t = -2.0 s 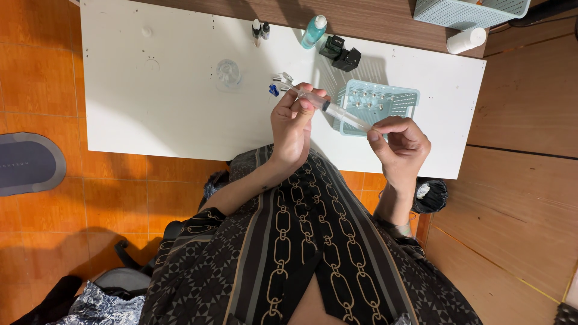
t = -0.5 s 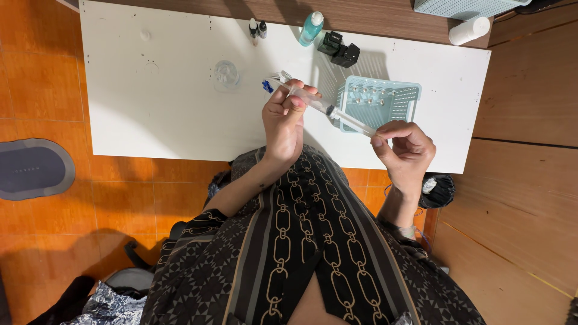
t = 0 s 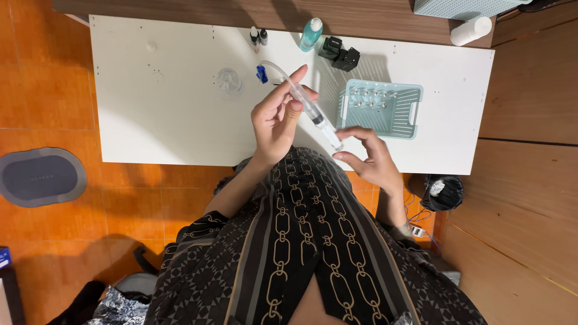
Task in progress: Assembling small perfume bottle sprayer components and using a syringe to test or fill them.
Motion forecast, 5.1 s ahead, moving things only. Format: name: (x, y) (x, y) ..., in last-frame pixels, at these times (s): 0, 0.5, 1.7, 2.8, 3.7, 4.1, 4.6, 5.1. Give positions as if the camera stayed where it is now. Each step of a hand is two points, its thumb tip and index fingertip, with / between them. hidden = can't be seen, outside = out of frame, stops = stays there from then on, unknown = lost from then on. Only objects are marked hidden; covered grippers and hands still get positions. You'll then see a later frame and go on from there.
clear plastic syringe: (317, 118) (317, 125) (319, 128) (319, 121) (314, 125) (313, 123) (335, 117) (345, 121)
clear tube with blue clamp: (262, 74) (279, 74) (291, 78) (279, 87) (273, 84) (277, 84) (301, 90) hidden
left hand: (301, 101)/(304, 69) (311, 103)/(313, 68) (313, 114)/(328, 85) (327, 127)/(332, 101) (320, 113)/(322, 94) (315, 108)/(319, 89) (341, 122)/(352, 99) (326, 119)/(330, 91)
right hand: (336, 154)/(342, 133) (315, 166)/(317, 131) (308, 159)/(317, 145) (312, 140)/(315, 128) (312, 140)/(308, 137) (311, 139)/(305, 136) (320, 137)/(327, 111) (332, 126)/(334, 115)

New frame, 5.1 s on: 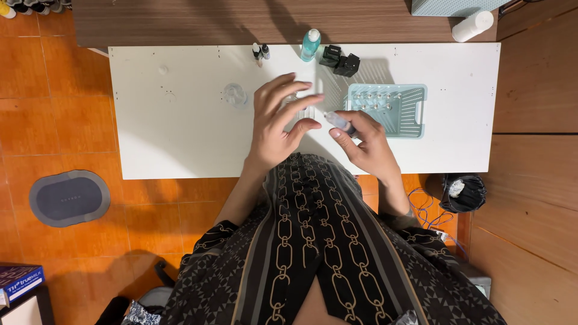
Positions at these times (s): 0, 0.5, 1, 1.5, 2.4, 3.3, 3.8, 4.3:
clear plastic syringe: (343, 125) (341, 128) (340, 134) (349, 136) (318, 114) (319, 119) (323, 118) (331, 113)
left hand: (322, 123)/(323, 96) (326, 123)/(327, 119) (321, 115)/(328, 125) (329, 114)/(335, 122) (292, 81)/(305, 87) (285, 69)/(296, 67) (291, 74)/(300, 73) (295, 74)/(301, 74)
right hand: (331, 130)/(332, 120) (331, 130)/(330, 123) (336, 140)/(330, 132) (348, 142)/(351, 136) (299, 115)/(295, 98) (307, 122)/(295, 112) (309, 118)/(298, 115) (320, 114)/(308, 114)

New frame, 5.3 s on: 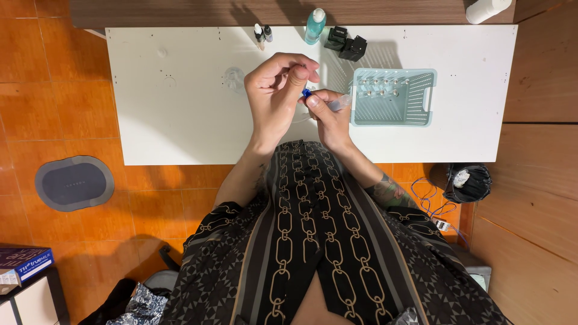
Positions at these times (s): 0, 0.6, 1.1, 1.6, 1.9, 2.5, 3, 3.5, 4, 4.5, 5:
clear plastic syringe: (338, 104) (352, 114) (335, 136) (339, 139) (343, 138) (354, 150) (359, 135) (382, 114) (379, 106) (382, 109) (386, 106)
clear tube with blue clamp: (306, 93) (258, 106) hidden hidden hidden (258, 128) stops
small clear glass vial: hidden (296, 98) (296, 98) (296, 98) (296, 98) (296, 98) (294, 98) (280, 96) (304, 86) (311, 92) (315, 94)
left hand: (308, 64)/(313, 67) (271, 95)/(278, 92) (288, 131)/(284, 119) (279, 131)/(277, 121) (296, 105)/(288, 100) (298, 103)/(293, 99) (296, 104)/(290, 100) (291, 90)/(286, 78) (309, 90)/(305, 78) (315, 97)/(313, 83) (315, 99)/(317, 86)
right hand: (310, 97)/(308, 105) (352, 105)/(355, 94) (337, 120)/(331, 115) (332, 157)/(328, 132) (334, 163)/(333, 134) (346, 187)/(347, 134) (348, 173)/(356, 122) (390, 149)/(381, 101) (438, 136)/(374, 94) (452, 134)/(378, 97) (456, 124)/(384, 96)

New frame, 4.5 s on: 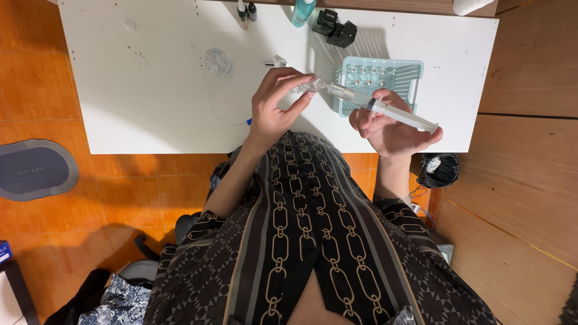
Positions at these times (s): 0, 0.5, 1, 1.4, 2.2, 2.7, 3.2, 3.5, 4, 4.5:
clear plastic syringe: (379, 107) (384, 103) (385, 103) (383, 102) (383, 104) (379, 102) (376, 103) (373, 103) (334, 97) (299, 94)
small clear glass vial: (308, 86) (313, 88) (314, 88) (314, 89) (314, 90) (315, 90) (317, 91) (316, 91) (293, 88) (279, 86)
left hand: (311, 91)/(310, 76) (311, 93)/(315, 80) (313, 93)/(317, 80) (314, 94)/(318, 81) (314, 95)/(317, 81) (314, 95)/(318, 81) (315, 97)/(319, 82) (315, 97)/(318, 83) (298, 94)/(294, 80) (284, 92)/(277, 77)
right hand: (447, 135)/(375, 94) (450, 124)/(382, 92) (445, 120)/(383, 93) (444, 122)/(383, 95) (443, 125)/(382, 94) (434, 122)/(382, 96) (429, 117)/(383, 97) (427, 115)/(383, 96) (405, 98)/(364, 83) (379, 89)/(348, 77)

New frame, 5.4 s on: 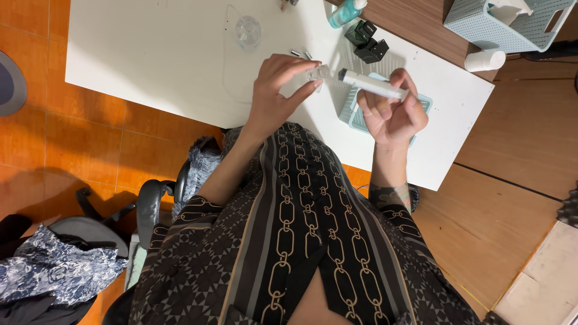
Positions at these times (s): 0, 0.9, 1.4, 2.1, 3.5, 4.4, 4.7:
clear plastic syringe: (368, 84) (265, 31) (298, 106) stops
small clear glass vial: (318, 73) (236, 39) (269, 44) (296, 44) (363, 84) (374, 89) (372, 93)
silver sprayer cap: hidden hidden (319, 62) hidden (386, 82) (399, 91) (398, 95)
left hand: (319, 83)/(318, 66) (241, 50)/(232, 34) (274, 56)/(267, 39) (304, 57)/(295, 36) (368, 93)/(369, 75) (377, 99)/(380, 84) (375, 102)/(378, 86)
right hand: (407, 97)/(394, 88) (268, 38)/(260, 34) (298, 120)/(291, 115) (291, 73)/(295, 69) (379, 96)/(390, 67) (387, 111)/(411, 72) (398, 105)/(407, 83)

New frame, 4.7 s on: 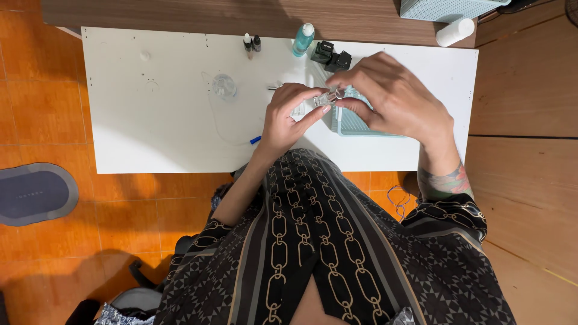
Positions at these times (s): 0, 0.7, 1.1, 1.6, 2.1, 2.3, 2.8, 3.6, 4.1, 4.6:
clear plastic syringe: (291, 130) (291, 130) (291, 130) (291, 130) (291, 130) (291, 130) (291, 130) (285, 127) (292, 117) (343, 110)
clear tube with blue clamp: (256, 140) (256, 140) (256, 140) (256, 140) (256, 140) (256, 140) (256, 140) (254, 131) (253, 124) (278, 120)
small clear glass vial: (322, 100) (327, 105) (333, 104) (356, 92) (386, 111) (381, 112) (379, 111) hidden hidden hidden
silver sprayer cap: (335, 95) (343, 101) (345, 101) (367, 91) (389, 107) (384, 109) (383, 109) hidden hidden hidden
left hand: (327, 107)/(323, 93) (332, 112)/(332, 99) (336, 113)/(337, 97) (343, 114)/(334, 74) (256, 115)/(246, 97) (244, 121)/(234, 105) (250, 125)/(241, 111) (268, 125)/(256, 127) (260, 118)/(260, 113) (307, 110)/(308, 103)
right hand: (336, 103)/(335, 84) (337, 123)/(353, 94) (345, 108)/(348, 94) (363, 96)/(373, 89) (390, 111)/(387, 107) (383, 112)/(383, 108) (386, 112)/(384, 106) (282, 131)/(291, 124) (288, 125)/(292, 118) (337, 114)/(334, 101)

